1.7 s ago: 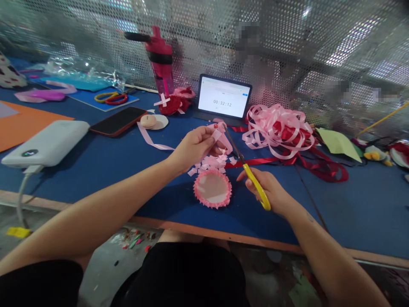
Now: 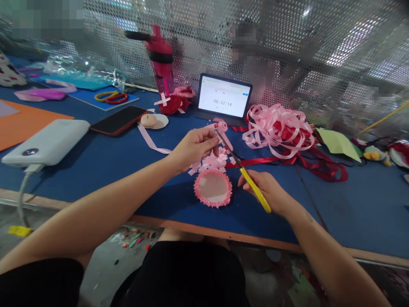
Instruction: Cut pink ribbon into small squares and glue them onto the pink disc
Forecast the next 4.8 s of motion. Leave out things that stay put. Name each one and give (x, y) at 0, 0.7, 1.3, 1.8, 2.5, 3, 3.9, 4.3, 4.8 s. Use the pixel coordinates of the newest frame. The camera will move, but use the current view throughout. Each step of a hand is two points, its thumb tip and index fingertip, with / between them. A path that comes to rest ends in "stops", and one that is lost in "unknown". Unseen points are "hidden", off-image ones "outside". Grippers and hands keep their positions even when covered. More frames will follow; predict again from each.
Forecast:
pink ribbon strip: (164, 151) (163, 147) (163, 147) (164, 146) stops
left hand: (219, 140)/(219, 144) (217, 137)/(216, 142) (222, 141)/(219, 147) (219, 140)/(222, 138) (212, 137)/(215, 136) (212, 135)/(213, 133) (217, 139)/(216, 139) stops

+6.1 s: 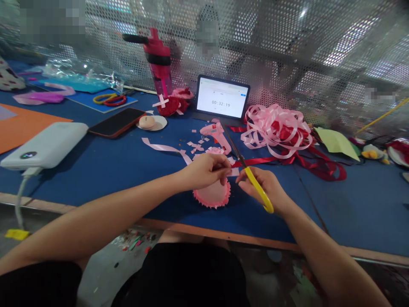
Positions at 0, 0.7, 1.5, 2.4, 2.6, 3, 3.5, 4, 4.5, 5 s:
pink ribbon strip: (183, 154) (165, 142) (165, 142) (164, 145) (165, 144) (186, 153) (172, 145) (163, 143) stops
left hand: (230, 171)/(229, 176) (214, 138)/(213, 143) (215, 139)/(214, 145) (206, 138)/(212, 135) (213, 140)/(215, 139) (235, 183)/(234, 183) (220, 148)/(219, 152) (208, 131)/(207, 137) (216, 139)/(214, 143) (216, 139)/(213, 142)
right hand: (238, 185)/(240, 183) (235, 188)/(240, 188) (236, 182)/(239, 189) (238, 180)/(240, 186) (239, 179)/(240, 184) (236, 182)/(238, 185) (245, 181)/(239, 181) (247, 187)/(236, 185) (242, 186)/(238, 189) (237, 185)/(237, 190)

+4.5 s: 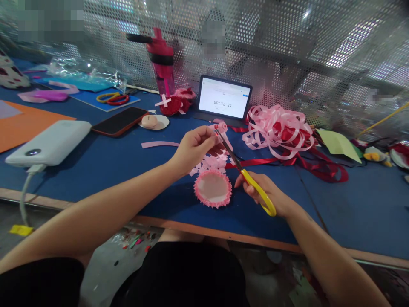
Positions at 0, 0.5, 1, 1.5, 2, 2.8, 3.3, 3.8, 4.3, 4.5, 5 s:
yellow-handled scissors: (245, 174) (245, 174) (244, 174) (250, 168) (246, 172) (245, 174) (244, 173) (246, 170) (250, 169) (251, 172) (253, 169)
pink ribbon strip: (167, 143) (168, 143) (167, 143) (168, 142) (168, 143) (168, 144) (168, 144) (166, 145) (189, 154) (190, 154) (171, 145)
left hand: (218, 139)/(216, 143) (218, 139)/(215, 142) (219, 138)/(216, 141) (210, 129)/(210, 134) (216, 134)/(215, 139) (219, 139)/(217, 144) (220, 138)/(217, 142) (214, 135)/(217, 133) (237, 179)/(234, 183) (238, 180)/(235, 183) (220, 143)/(218, 146)
right hand: (244, 186)/(240, 189) (239, 185)/(238, 190) (238, 185)/(239, 191) (248, 180)/(239, 182) (240, 186)/(240, 186) (241, 185)/(238, 189) (238, 182)/(239, 188) (242, 184)/(241, 186) (237, 180)/(241, 183) (239, 183)/(242, 183) (247, 179)/(246, 183)

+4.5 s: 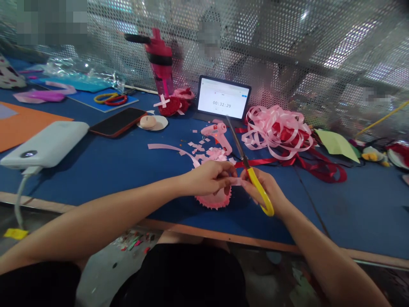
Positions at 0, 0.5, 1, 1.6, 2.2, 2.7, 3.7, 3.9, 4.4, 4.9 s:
yellow-handled scissors: (251, 172) (252, 170) (245, 175) (244, 176) (243, 176) (244, 175) (246, 172) (246, 173) stops
pink ribbon strip: (189, 155) (170, 146) stops
left hand: (238, 181)/(234, 184) (219, 144)/(217, 147) (215, 136)/(211, 140) (218, 140)/(215, 143) (218, 140)/(214, 144) (220, 139)/(215, 142) (213, 137)/(211, 141) (213, 136)/(211, 141) (215, 134)/(213, 139) (221, 142)/(219, 149)
right hand: (238, 183)/(242, 183) (247, 180)/(245, 184) (238, 186)/(243, 189) (238, 185)/(241, 191) (237, 185)/(243, 191) (236, 184)/(243, 191) (241, 184)/(241, 186) (240, 184)/(240, 186) (240, 186)/(241, 186) (239, 187)/(245, 191)

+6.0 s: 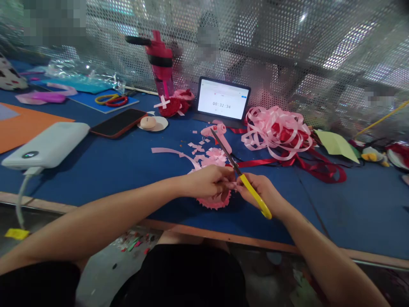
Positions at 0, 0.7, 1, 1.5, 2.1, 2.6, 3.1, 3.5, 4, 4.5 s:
yellow-handled scissors: (243, 178) (250, 170) (245, 176) (243, 177) (243, 175) (241, 179) (244, 176) (252, 165) (244, 173) (243, 174)
pink ribbon strip: (189, 159) (166, 149) (165, 149) (165, 149) (166, 148) (190, 158) (190, 159) (173, 148) (175, 144) (174, 144)
left hand: (234, 188)/(239, 190) (215, 139)/(213, 146) (216, 140)/(215, 145) (218, 146)/(217, 150) (218, 142)/(215, 150) (232, 188)/(233, 193) (234, 183)/(232, 189) (224, 148)/(218, 152) (215, 137)/(213, 141) (218, 143)/(217, 147)
right hand: (235, 189)/(237, 191) (248, 186)/(239, 185) (242, 192)/(238, 189) (238, 188)/(241, 191) (236, 185)/(243, 191) (235, 192)/(236, 190) (237, 188)/(240, 187) (243, 181)/(245, 181) (238, 191)/(239, 186) (238, 191)/(242, 190)

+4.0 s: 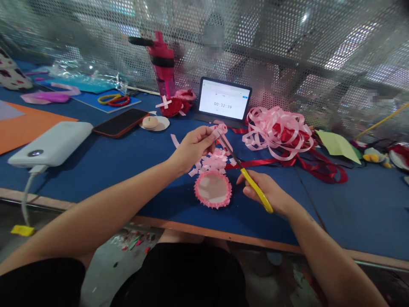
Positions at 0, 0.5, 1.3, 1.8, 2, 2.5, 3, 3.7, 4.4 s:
pink ribbon strip: (176, 143) (176, 143) (181, 150) (189, 160) (184, 153) (175, 142) (175, 141) (176, 145) (193, 160)
left hand: (216, 136)/(215, 141) (219, 142)/(218, 147) (231, 159)/(226, 162) (235, 185)/(231, 188) (232, 164)/(227, 169) (214, 135)/(212, 142) (214, 134)/(212, 140) (220, 143)/(217, 149) (236, 186)/(233, 191)
right hand: (239, 190)/(240, 186) (239, 190)/(243, 190) (238, 180)/(242, 185) (240, 183)/(243, 184) (243, 182)/(243, 182) (240, 187)/(239, 186) (239, 190)/(239, 187) (239, 185)/(241, 191) (235, 188)/(241, 187)

